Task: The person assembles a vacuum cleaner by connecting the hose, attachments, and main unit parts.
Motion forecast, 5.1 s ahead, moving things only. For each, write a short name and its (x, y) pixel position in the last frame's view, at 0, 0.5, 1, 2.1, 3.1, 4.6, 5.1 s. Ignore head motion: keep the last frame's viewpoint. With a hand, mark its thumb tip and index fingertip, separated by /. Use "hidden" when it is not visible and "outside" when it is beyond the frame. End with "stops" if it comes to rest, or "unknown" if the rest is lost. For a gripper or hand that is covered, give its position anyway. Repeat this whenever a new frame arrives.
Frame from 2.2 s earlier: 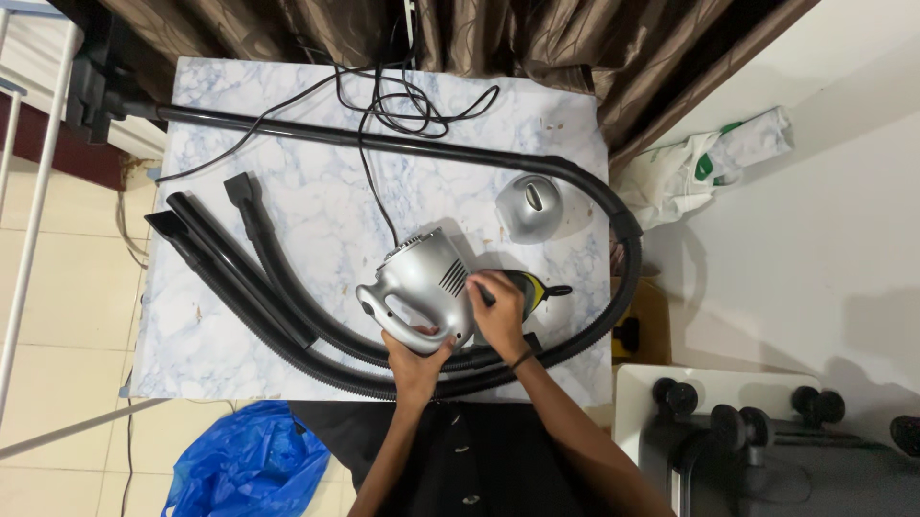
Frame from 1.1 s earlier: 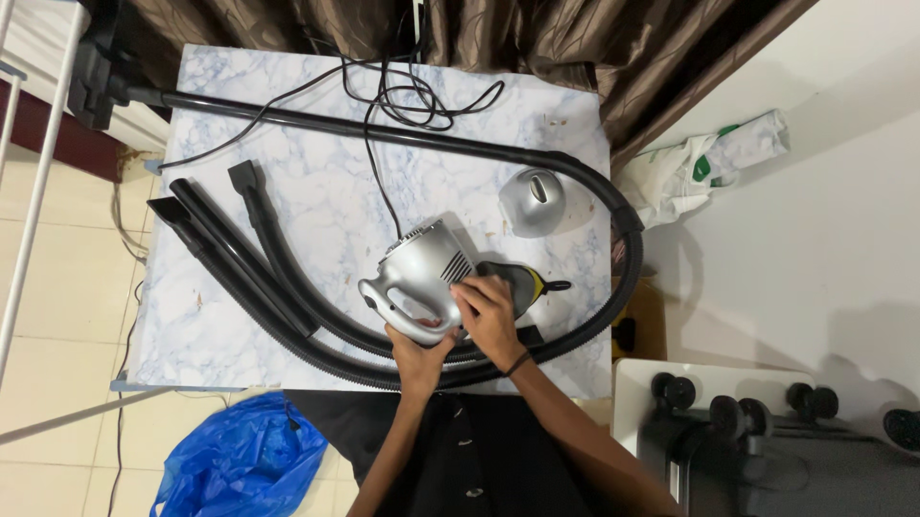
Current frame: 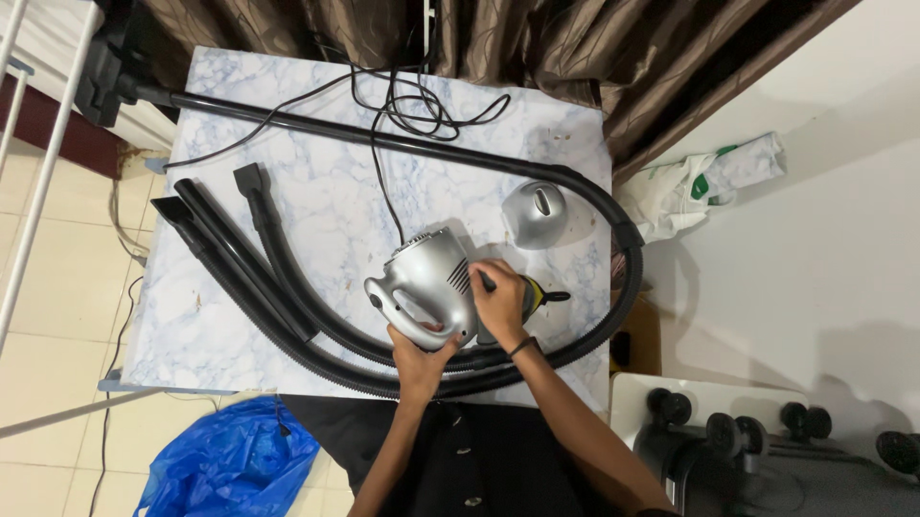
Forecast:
silver handheld vacuum main unit: (428, 287) (428, 285) (428, 288) (435, 285) (435, 283) (409, 282) (427, 283)
dark grey and yellow cleaning cloth: (515, 302) (516, 300) (517, 305) (518, 303) (516, 303) (481, 319) (498, 320)
left hand: (459, 335)/(418, 325) (453, 335)/(378, 297) (440, 329)/(386, 272) (452, 321)/(402, 261) (449, 322)/(402, 263) (404, 322)/(384, 247) (430, 319)/(394, 256)
right hand: (474, 270)/(473, 264) (457, 290)/(459, 281) (471, 273)/(473, 268) (465, 275)/(466, 267) (465, 285)/(468, 276) (439, 310)/(445, 299) (453, 313)/(456, 301)

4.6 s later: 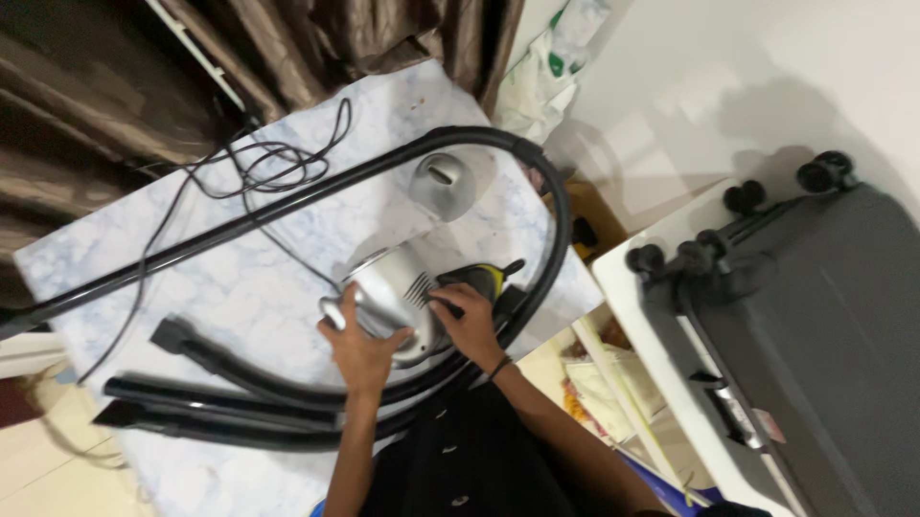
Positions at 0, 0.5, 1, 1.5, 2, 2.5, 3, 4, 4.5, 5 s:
silver handheld vacuum main unit: (392, 299) (408, 289) (406, 296) (387, 303) (385, 311) (386, 319) (388, 317) (374, 305) stops
left hand: (412, 334)/(350, 284) (431, 316)/(364, 285) (430, 324)/(358, 302) (399, 340)/(339, 309) (413, 344)/(339, 320) (413, 343)/(334, 320) (416, 339)/(338, 318) (399, 334)/(323, 314) stops
right hand: (434, 304)/(432, 291) (446, 298)/(442, 286) (438, 290)/(440, 280) (423, 282)/(428, 269) (421, 289)/(422, 279) (420, 294)/(421, 283) (421, 297)/(421, 288) (402, 314)/(399, 305) (409, 296)/(409, 287) (406, 312)/(406, 302)

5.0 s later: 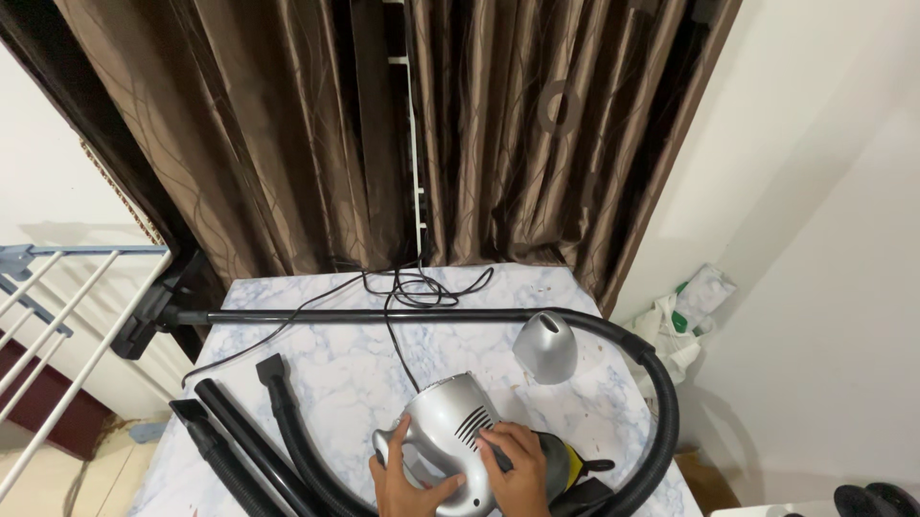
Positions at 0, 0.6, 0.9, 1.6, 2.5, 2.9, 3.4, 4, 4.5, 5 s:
silver handheld vacuum main unit: (451, 432) (451, 432) (451, 433) (450, 436) (443, 421) (448, 425) (447, 423) (458, 425) (464, 445) (471, 461)
dark grey and yellow cleaning cloth: (553, 462) (556, 456) (551, 456) (553, 461) (551, 451) (553, 455) (539, 439) (539, 430) (542, 442) (533, 476)
left hand: (460, 479)/(402, 416) (467, 480)/(402, 416) (466, 484)/(402, 415) (466, 482)/(400, 417) (454, 470)/(396, 413) (458, 468)/(399, 409) (466, 464)/(409, 408) (472, 474)/(421, 407) (479, 493)/(428, 428) (473, 508)/(428, 434)
right hand: (480, 443)/(485, 432) (489, 430)/(492, 419) (475, 445)/(480, 434) (485, 429)/(490, 419) (478, 426)/(481, 415) (471, 446)/(474, 434) (476, 419)/(483, 413) (476, 420)/(481, 410) (479, 414)/(483, 406) (510, 416)/(508, 415)

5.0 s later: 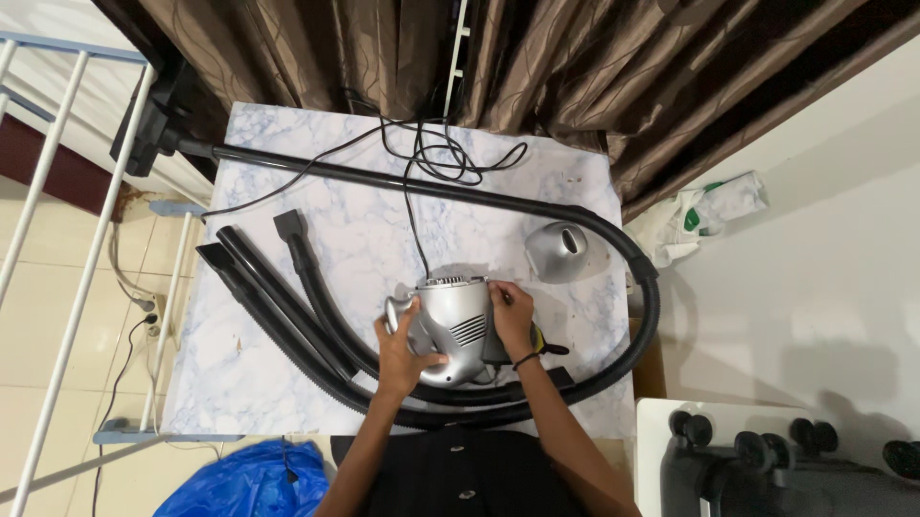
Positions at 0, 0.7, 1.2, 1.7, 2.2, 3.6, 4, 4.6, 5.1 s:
silver handheld vacuum main unit: (451, 325) (450, 299) (443, 299) stops
dark grey and yellow cleaning cloth: (503, 337) (492, 332) (491, 324) (490, 330) (484, 334) (488, 347) (489, 347) (487, 347) (488, 326)
left hand: (447, 360)/(414, 296) (469, 334)/(413, 267) (473, 335)/(429, 264) (470, 340)/(422, 268) (471, 340)/(424, 269) (466, 340)/(411, 262) (463, 338)/(409, 268) stops
right hand: (493, 285)/(492, 283) (492, 281)/(495, 276) (473, 282)/(480, 273) (481, 279)/(484, 275) (482, 291)/(484, 287) (481, 302)/(480, 301) (480, 305)/(478, 305) (475, 311)/(476, 310) (480, 282)/(484, 277)

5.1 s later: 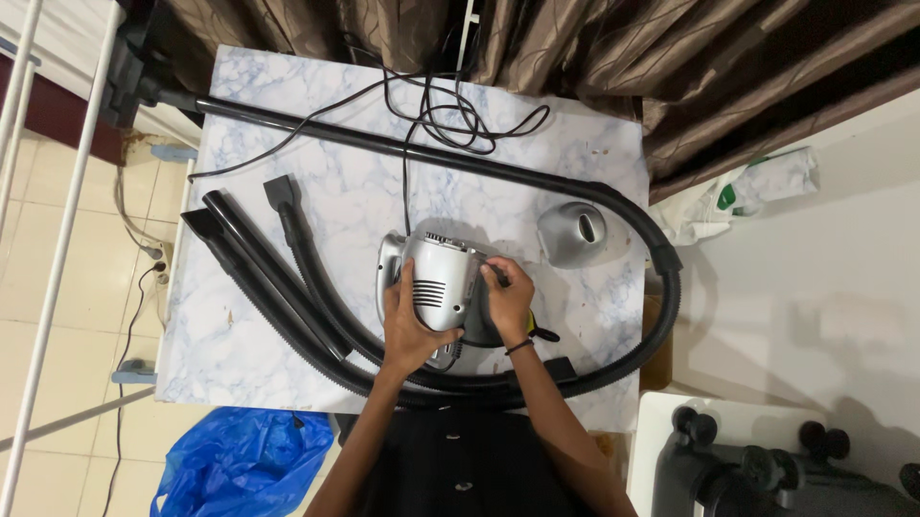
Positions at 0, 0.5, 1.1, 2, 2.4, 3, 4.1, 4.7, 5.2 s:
silver handheld vacuum main unit: (436, 286) (434, 287) (435, 287) (434, 266) (439, 268) (440, 267) (445, 277) (451, 258) (453, 263)
dark grey and yellow cleaning cloth: (489, 316) (487, 327) (483, 338) (480, 324) (477, 326) (478, 329) (485, 337) (473, 330) (478, 334)
left hand: (458, 335)/(403, 261) (459, 337)/(403, 260) (459, 337)/(404, 258) (466, 308)/(404, 244) (469, 312)/(411, 247) (463, 317)/(421, 250) (426, 287)/(425, 281) (469, 288)/(455, 286) (479, 289)/(464, 286)
right hand: (482, 269)/(488, 262) (480, 282)/(484, 277) (475, 303)/(477, 298) (475, 278)/(478, 273) (477, 285)/(479, 281) (470, 296)/(477, 288) (488, 291)/(492, 287) (478, 290)/(480, 288) (487, 285)/(484, 283)

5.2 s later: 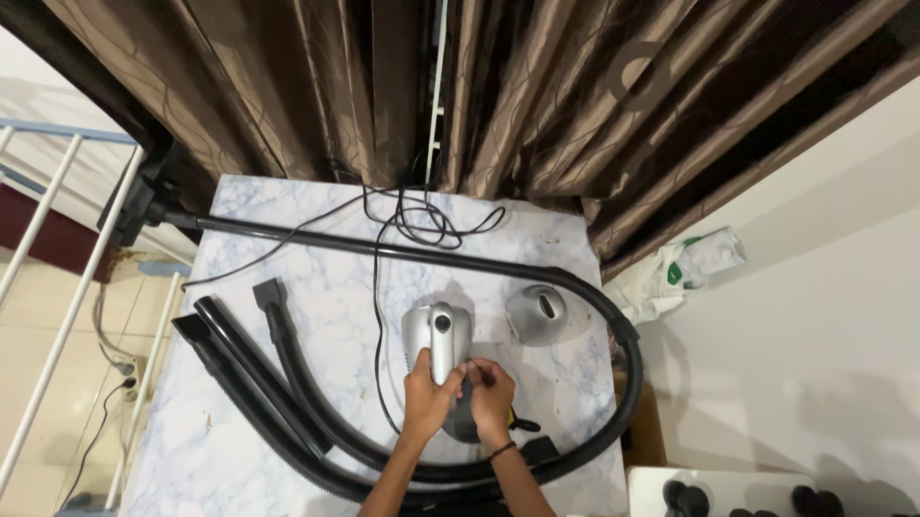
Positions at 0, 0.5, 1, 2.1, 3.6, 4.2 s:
silver handheld vacuum main unit: (437, 342) (441, 343) (438, 336) (439, 340) (442, 324) (440, 294)
dark grey and yellow cleaning cloth: (466, 412) (471, 407) (465, 406) (481, 353) (477, 362) (464, 369)
left hand: (462, 365)/(449, 363) (466, 363)/(451, 363) (463, 357)/(448, 361) (468, 376)/(440, 342) (456, 367)/(430, 328) (458, 331)/(429, 295)
right hand: (470, 362)/(468, 360) (477, 355)/(473, 355) (466, 364)/(468, 361) (467, 324)/(470, 317) (464, 327)/(469, 320) (459, 339)/(465, 331)

